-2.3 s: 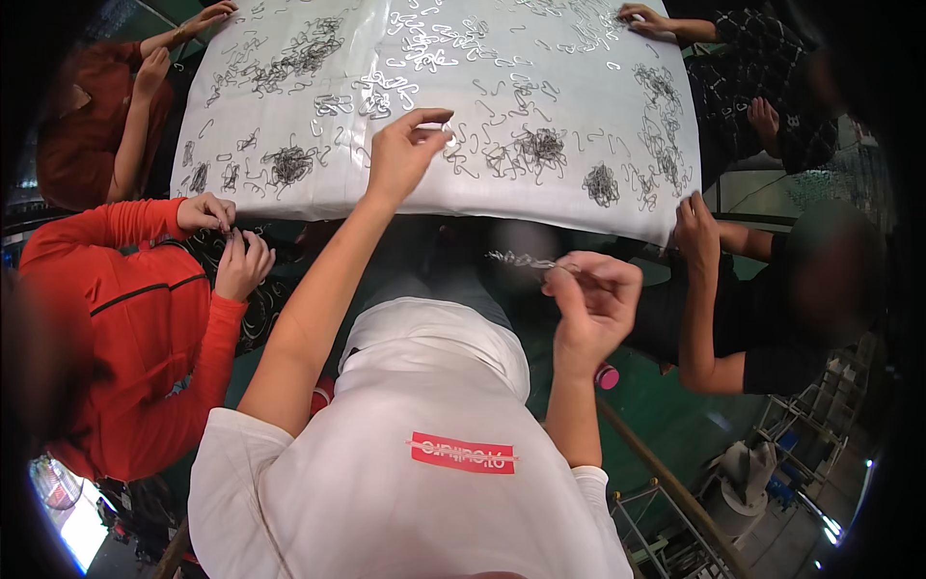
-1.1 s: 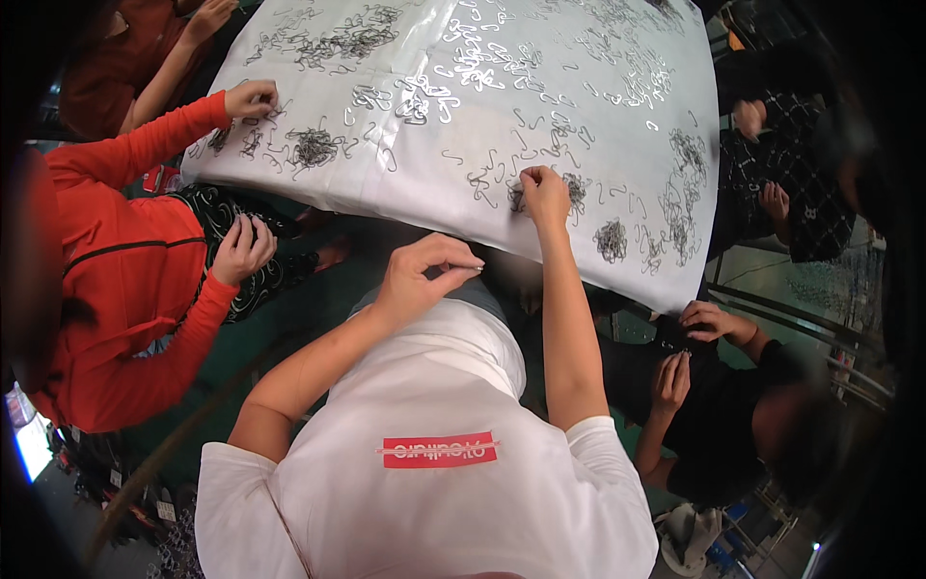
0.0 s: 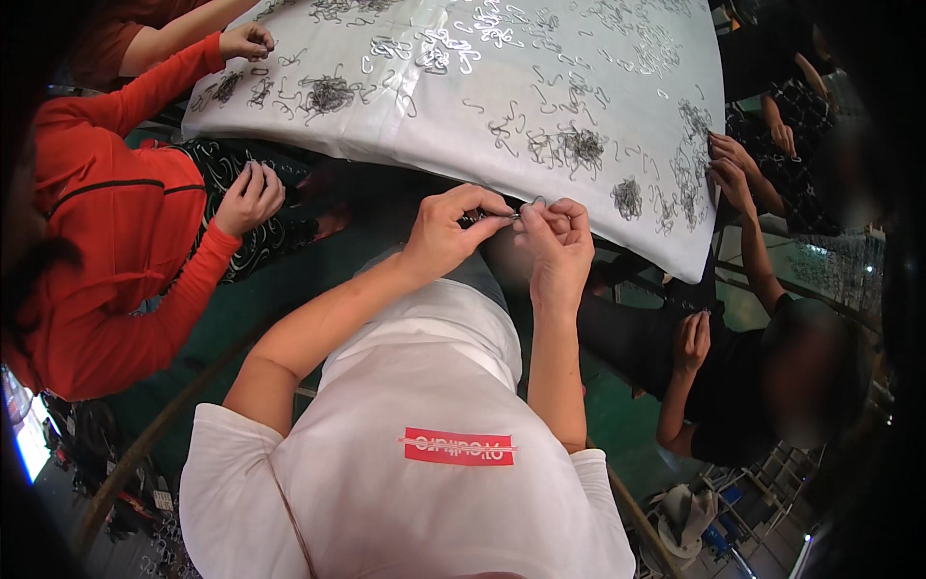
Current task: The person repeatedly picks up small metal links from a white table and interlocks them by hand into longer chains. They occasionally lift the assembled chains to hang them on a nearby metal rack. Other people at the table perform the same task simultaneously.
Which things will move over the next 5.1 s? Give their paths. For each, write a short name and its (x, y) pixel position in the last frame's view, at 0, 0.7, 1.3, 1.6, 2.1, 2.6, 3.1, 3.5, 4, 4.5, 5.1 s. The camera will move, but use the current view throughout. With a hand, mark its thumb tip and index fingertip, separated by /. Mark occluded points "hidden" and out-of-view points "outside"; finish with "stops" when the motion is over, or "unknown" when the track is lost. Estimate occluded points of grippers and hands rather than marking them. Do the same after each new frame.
long chain of metal links: (485, 217) (506, 207) (490, 215) (494, 216) (480, 210) (479, 191) (474, 210) (482, 221) (480, 201) (477, 201) (498, 198)
shiny flat S-shaped link: hidden (435, 67) (475, 160) (502, 200) hidden hidden hidden hidden hidden hidden hidden
thin wire S-hook: hidden hidden hidden hidden hidden (585, 126) (514, 215) (508, 217) (518, 217) hidden hidden
shiny flat S-shaped link: hidden hidden hidden hidden hidden hidden hidden hidden (417, 57) (467, 117) (509, 190)
left hand: (504, 219)/(506, 208) (425, 83)/(436, 74) (470, 151)/(475, 138) (496, 203)/(498, 190) (486, 214)/(496, 202) (476, 218)/(488, 206) (487, 216)/(491, 203) (488, 225)/(494, 213) (417, 59)/(412, 57) (462, 119)/(465, 113) (496, 197)/(502, 188)
right hand: (529, 211)/(552, 203) (529, 226)/(555, 224) (505, 220)/(527, 217) (504, 215)/(524, 212) (554, 180)/(557, 175) (583, 120)/(586, 123) (520, 218)/(520, 216) (521, 215)/(521, 214) (513, 218)/(516, 220) (491, 212)/(493, 215) (491, 207)/(497, 208)

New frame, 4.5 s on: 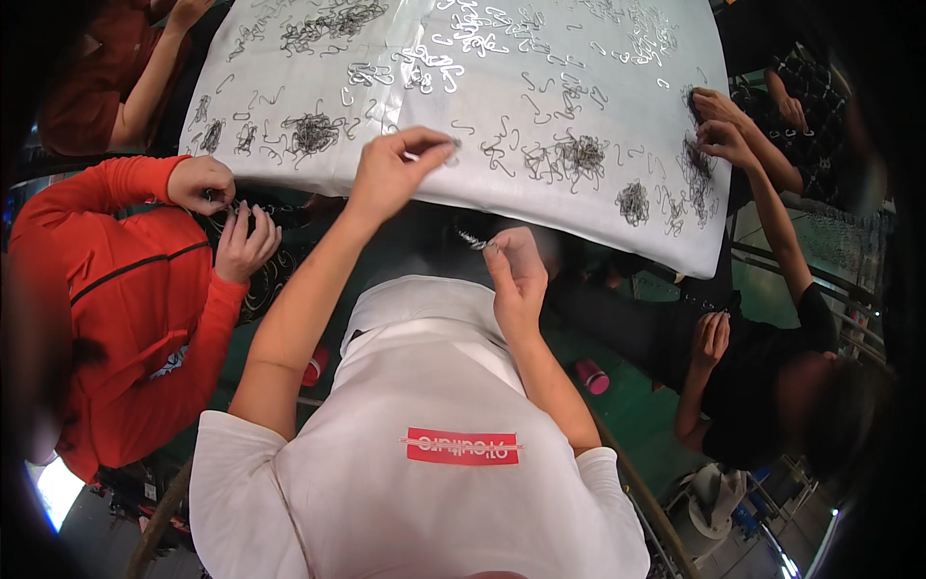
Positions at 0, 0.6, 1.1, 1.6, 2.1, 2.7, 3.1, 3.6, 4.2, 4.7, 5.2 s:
long chain of metal links: (472, 239) (491, 236) (453, 252) (448, 251) (441, 253) (459, 245) (478, 243) (477, 236) (461, 242) (483, 245) (464, 244)
shiny flat S-shaped link: (453, 149) (501, 231) (479, 246) hidden hidden hidden hidden hidden hidden hidden hidden
thin wire S-hook: hidden hidden hidden hidden (517, 133) (499, 236) (506, 236) (502, 250) hidden hidden hidden
shiny flat S-shaped link: hidden hidden hidden hidden hidden hidden hidden (420, 73) (467, 177) (491, 232) (485, 239)
left hand: (447, 152)/(451, 144) (487, 241)/(493, 229) (469, 251)/(475, 240) (461, 251)/(467, 238) (458, 251)/(463, 239) (469, 245)/(475, 232) (482, 244)/(484, 231) (426, 75)/(411, 73) (458, 181)/(460, 177) (476, 240)/(481, 228) (472, 247)/(481, 237)
right hand: (487, 249)/(489, 251) (486, 243)/(492, 243) (502, 168)/(507, 155) (528, 148)/(526, 137) (516, 129)/(523, 127) (502, 248)/(499, 242) (509, 237)/(510, 232) (493, 255)/(497, 252) (471, 250)/(472, 252) (477, 248)/(480, 247) (558, 178)/(561, 176)

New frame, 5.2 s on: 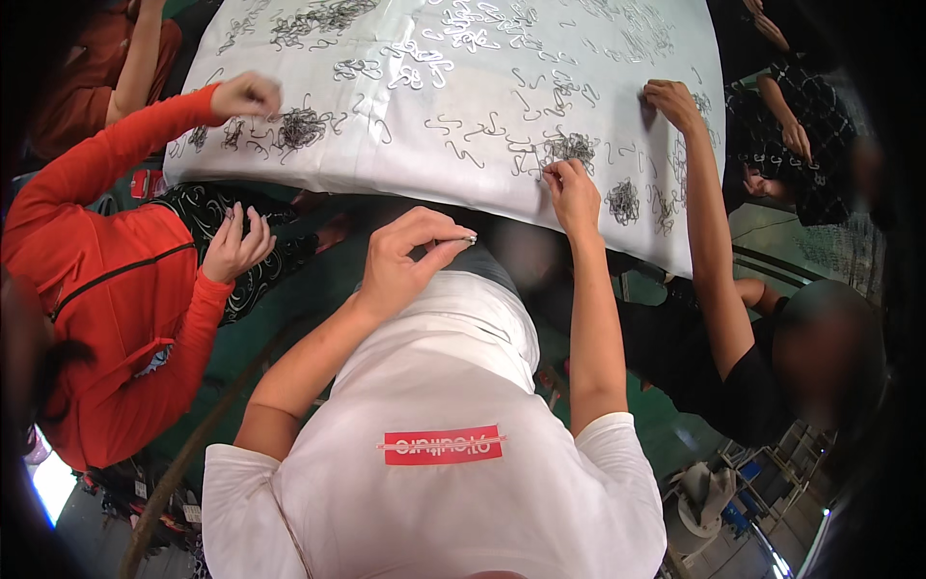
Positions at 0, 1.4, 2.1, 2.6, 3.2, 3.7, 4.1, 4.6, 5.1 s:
thin wire S-hook: (547, 174) (498, 249) hidden hidden hidden hidden hidden hidden hidden
shiny flat S-shaped link: hidden (404, 83) (447, 200) (472, 242) hidden hidden hidden hidden hidden
thin wire S-hook: hidden hidden hidden hidden hidden (524, 160) (503, 228) (486, 246) (488, 250)
left hand: (457, 245)/(466, 235) (404, 92)/(399, 88) (445, 190)/(447, 170) (457, 244)/(463, 231) (452, 244)/(456, 230) (450, 244)/(456, 229) (453, 256)/(460, 238) (464, 253)/(470, 227) (419, 92)/(409, 89)
right hand: (547, 175)/(550, 173) (491, 250)/(497, 252) (471, 236)/(473, 236) (458, 248)/(459, 243) (537, 155)/(537, 156) (526, 157)/(534, 159) (501, 235)/(497, 236) (486, 249)/(489, 251) (481, 255)/(487, 253)

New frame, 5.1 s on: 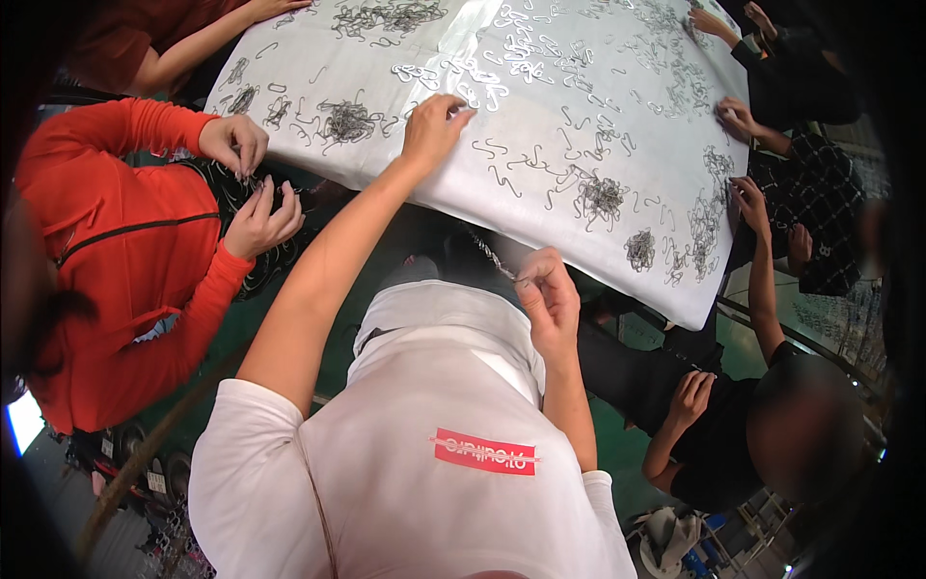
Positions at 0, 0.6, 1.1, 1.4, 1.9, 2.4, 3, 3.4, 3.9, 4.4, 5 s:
long chain of metal links: (492, 256) (471, 264) (458, 275) (461, 275) (475, 286) (463, 289) (436, 314) (393, 388) (328, 504) (308, 547) (298, 565)
shiny flat S-shaped link: hidden hidden (469, 89) (475, 117) (488, 268) (466, 294) hidden hidden hidden hidden hidden
thin wire S-hook: hidden hidden hidden hidden hidden (497, 229) (491, 210) (406, 319) (320, 449) (299, 539) hidden
left hand: (472, 111)/(462, 105) (460, 105)/(452, 101) (469, 94)/(461, 91) (473, 121)/(473, 112) (472, 268)/(482, 258) (455, 297)/(463, 289) (439, 305)/(435, 293) (405, 332)/(392, 328) (332, 440)/(319, 448) (310, 525)/(303, 530) outside
right hand: (515, 283)/(520, 281) (487, 282)/(489, 281) (471, 288)/(475, 288) (470, 286)/(473, 286) (477, 274)/(481, 273) (500, 234)/(499, 227) (489, 217)/(489, 214) (401, 312)/(404, 312) (319, 451)/(315, 444) (304, 542)/(301, 535) outside

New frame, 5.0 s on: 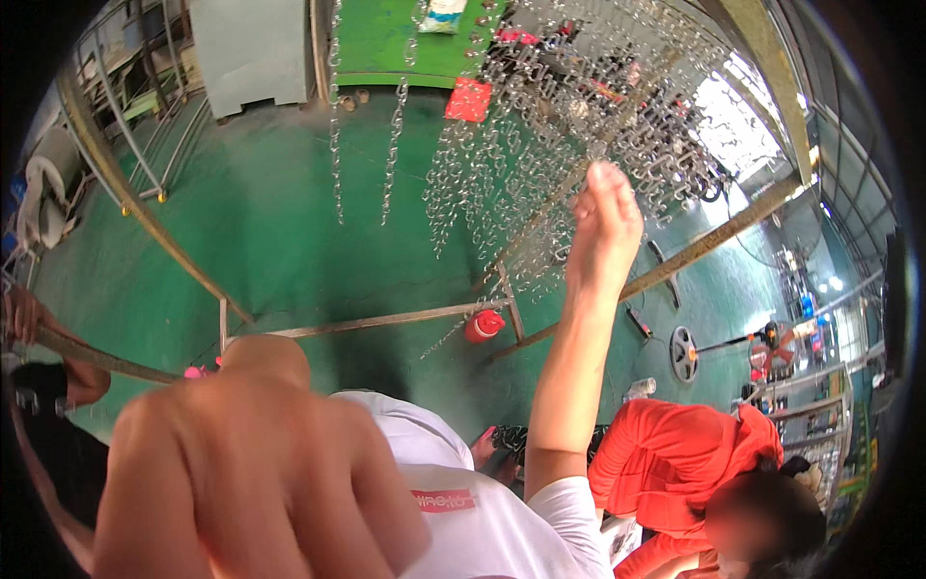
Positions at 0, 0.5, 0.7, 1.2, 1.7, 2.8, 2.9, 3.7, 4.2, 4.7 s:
long chain of metal links: (514, 275) (557, 182) (559, 159) (550, 136) (495, 169) (444, 218) (444, 218) (444, 211) (456, 211) hidden
right hand: (594, 171)/(593, 163) (633, 20)/(628, 23) outside/(650, 10) outside outside (425, 288)/(444, 275) (424, 288)/(442, 276) (426, 283)/(425, 281) (443, 284)/(441, 280) (442, 372)/(445, 366)

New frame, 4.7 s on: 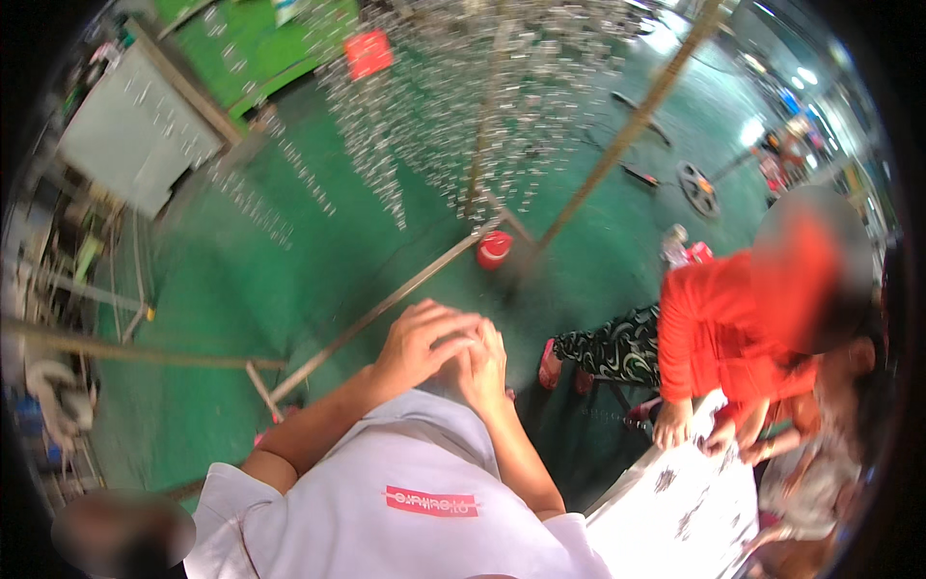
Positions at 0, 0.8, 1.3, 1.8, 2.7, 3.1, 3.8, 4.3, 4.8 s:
thin wire S-hook: hidden (672, 514) (668, 565) (642, 564) (633, 572) outside (638, 576) (629, 576) (627, 573)
left hand: (464, 341)/(471, 319) (678, 509)/(683, 506) (669, 562)/(673, 562) (642, 560)/(643, 560) (641, 571)/(643, 570) outside (641, 569)/(647, 575) (630, 568)/(636, 575) (626, 566)/(632, 573)
right hand: (456, 340)/(458, 331) (641, 513)/(672, 508) (649, 551)/(661, 562) outside outside (627, 573)/(627, 573) outside outside outside

